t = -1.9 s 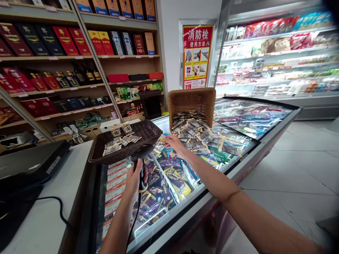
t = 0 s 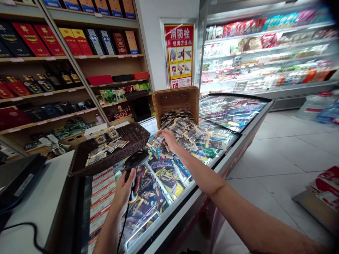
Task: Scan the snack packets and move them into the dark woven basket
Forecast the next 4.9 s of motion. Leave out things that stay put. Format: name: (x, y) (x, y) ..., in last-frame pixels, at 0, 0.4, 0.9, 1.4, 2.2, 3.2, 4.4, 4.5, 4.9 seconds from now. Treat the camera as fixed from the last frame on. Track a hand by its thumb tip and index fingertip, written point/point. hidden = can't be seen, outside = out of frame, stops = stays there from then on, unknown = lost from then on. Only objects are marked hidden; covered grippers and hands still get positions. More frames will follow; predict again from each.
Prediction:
black barcode scanner: (135, 162) (132, 163) (132, 162) (123, 164) (102, 168) (124, 162) (141, 165) stops
small tan-edged snack packet: (156, 142) (166, 136) hidden hidden hidden hidden hidden hidden hidden
small tan-edged snack packet: hidden hidden hidden (117, 146) (117, 146) hidden (162, 145) stops
left hand: (136, 168)/(135, 180) (136, 168)/(133, 178) (138, 169)/(133, 179) (125, 166)/(127, 177) (106, 168)/(110, 177) (127, 166)/(129, 174) (142, 172)/(140, 186) stops
right hand: (160, 135)/(159, 135) (171, 129)/(167, 128) (186, 143)/(182, 143) (174, 143)/(171, 143) (115, 151)/(122, 144) unknown

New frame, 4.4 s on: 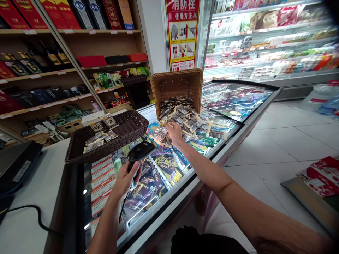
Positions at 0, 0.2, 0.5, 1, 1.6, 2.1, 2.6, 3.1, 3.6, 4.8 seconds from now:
black barcode scanner: (139, 154) (139, 154) (137, 153) (133, 152) (115, 150) (90, 160) (61, 172) (96, 153) (121, 150) (132, 152)
small tan-edged snack packet: (161, 134) (161, 134) (162, 132) (196, 118) hidden hidden hidden hidden hidden hidden
small tan-edged snack packet: hidden hidden hidden hidden hidden (96, 145) (93, 139) (140, 139) (150, 135) (153, 133)
left hand: (140, 161)/(138, 174) (140, 161)/(138, 174) (139, 160)/(137, 174) (136, 159)/(134, 170) (120, 156)/(123, 165) unknown
right hand: (163, 122)/(166, 127) (163, 122)/(166, 127) (163, 121)/(166, 126) (197, 114)/(196, 113) (182, 119)/(182, 116) (99, 147)/(103, 144) (95, 137)/(102, 134) (138, 137)/(141, 136) (153, 132)/(157, 134) (155, 130)/(159, 131)

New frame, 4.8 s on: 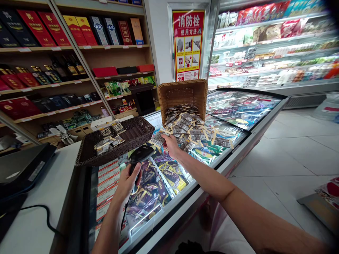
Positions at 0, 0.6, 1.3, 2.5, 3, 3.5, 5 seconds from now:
black barcode scanner: (139, 156) (142, 157) (139, 155) (120, 155) (82, 169) (88, 166) (141, 156)
small tan-edged snack packet: hidden hidden hidden hidden (103, 146) (114, 137) (167, 139)
left hand: (141, 163)/(139, 174) (144, 164)/(141, 176) (142, 163)/(139, 175) (126, 158)/(127, 167) (89, 166)/(98, 174) (94, 164)/(102, 172) (145, 162)/(141, 173)
right hand: (161, 135)/(164, 137) (161, 135)/(164, 135) (160, 134)/(163, 135) (173, 123)/(175, 121) (102, 149)/(108, 145) (113, 134)/(117, 133) (172, 133)/(175, 136)

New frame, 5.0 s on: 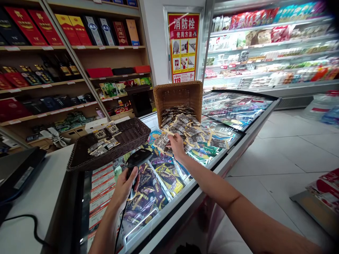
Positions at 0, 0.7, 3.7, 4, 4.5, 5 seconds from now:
black barcode scanner: (137, 159) (138, 159) (102, 162) (108, 160) (133, 158) (134, 159)
small tan-edged snack packet: hidden hidden (138, 137) (149, 146) (158, 144) (161, 143)
left hand: (140, 166)/(137, 177) (140, 166)/(138, 177) (110, 163)/(112, 171) (115, 162)/(116, 170) (137, 165)/(134, 173) (138, 166)/(135, 175)
right hand: (168, 135)/(172, 139) (168, 135)/(173, 139) (140, 137)/(145, 136) (152, 138)/(155, 140) (161, 136)/(162, 139) (164, 134)/(165, 137)

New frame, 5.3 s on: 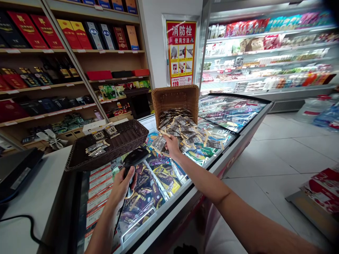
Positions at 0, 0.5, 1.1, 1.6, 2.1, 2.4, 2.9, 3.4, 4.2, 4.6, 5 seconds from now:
black barcode scanner: (134, 159) (137, 159) (136, 158) (134, 158) (135, 158) (127, 157) (95, 165) (86, 169) (123, 156) (132, 157) (140, 159)
small tan-edged snack packet: (159, 143) (159, 143) (160, 139) (204, 126) hidden hidden hidden hidden hidden hidden hidden
small tan-edged snack packet: hidden hidden hidden hidden hidden hidden (97, 148) (95, 149) (154, 145) (159, 144) (160, 143)
left hand: (137, 165)/(134, 178) (138, 166)/(136, 178) (136, 165)/(135, 178) (137, 166)/(134, 178) (139, 166)/(135, 175) (130, 163)/(129, 174) (101, 165)/(106, 175) (93, 168)/(100, 176) (126, 163)/(126, 172) (133, 164)/(134, 173) (142, 165)/(140, 176)
right hand: (163, 135)/(163, 137) (163, 135)/(165, 138) (165, 132)/(166, 134) (207, 122)/(207, 126) (202, 146)/(205, 144) (188, 142)/(188, 140) (110, 144)/(112, 145) (90, 145)/(100, 141) (153, 138)/(158, 142) (159, 137)/(162, 142) (162, 135)/(162, 138)

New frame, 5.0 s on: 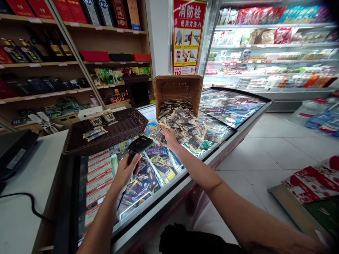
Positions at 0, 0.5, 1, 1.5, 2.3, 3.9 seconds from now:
black barcode scanner: (138, 147) (138, 147) (139, 147) (139, 146) (139, 146) (71, 154)
left hand: (140, 153)/(137, 163) (141, 153)/(137, 164) (140, 154)/(137, 163) (141, 153)/(139, 164) (141, 154)/(139, 165) (76, 152)/(87, 162)
right hand: (160, 125)/(161, 128) (161, 124)/(160, 128) (162, 121)/(162, 125) (163, 123)/(164, 122) (163, 124)/(163, 123) (96, 134)/(94, 131)

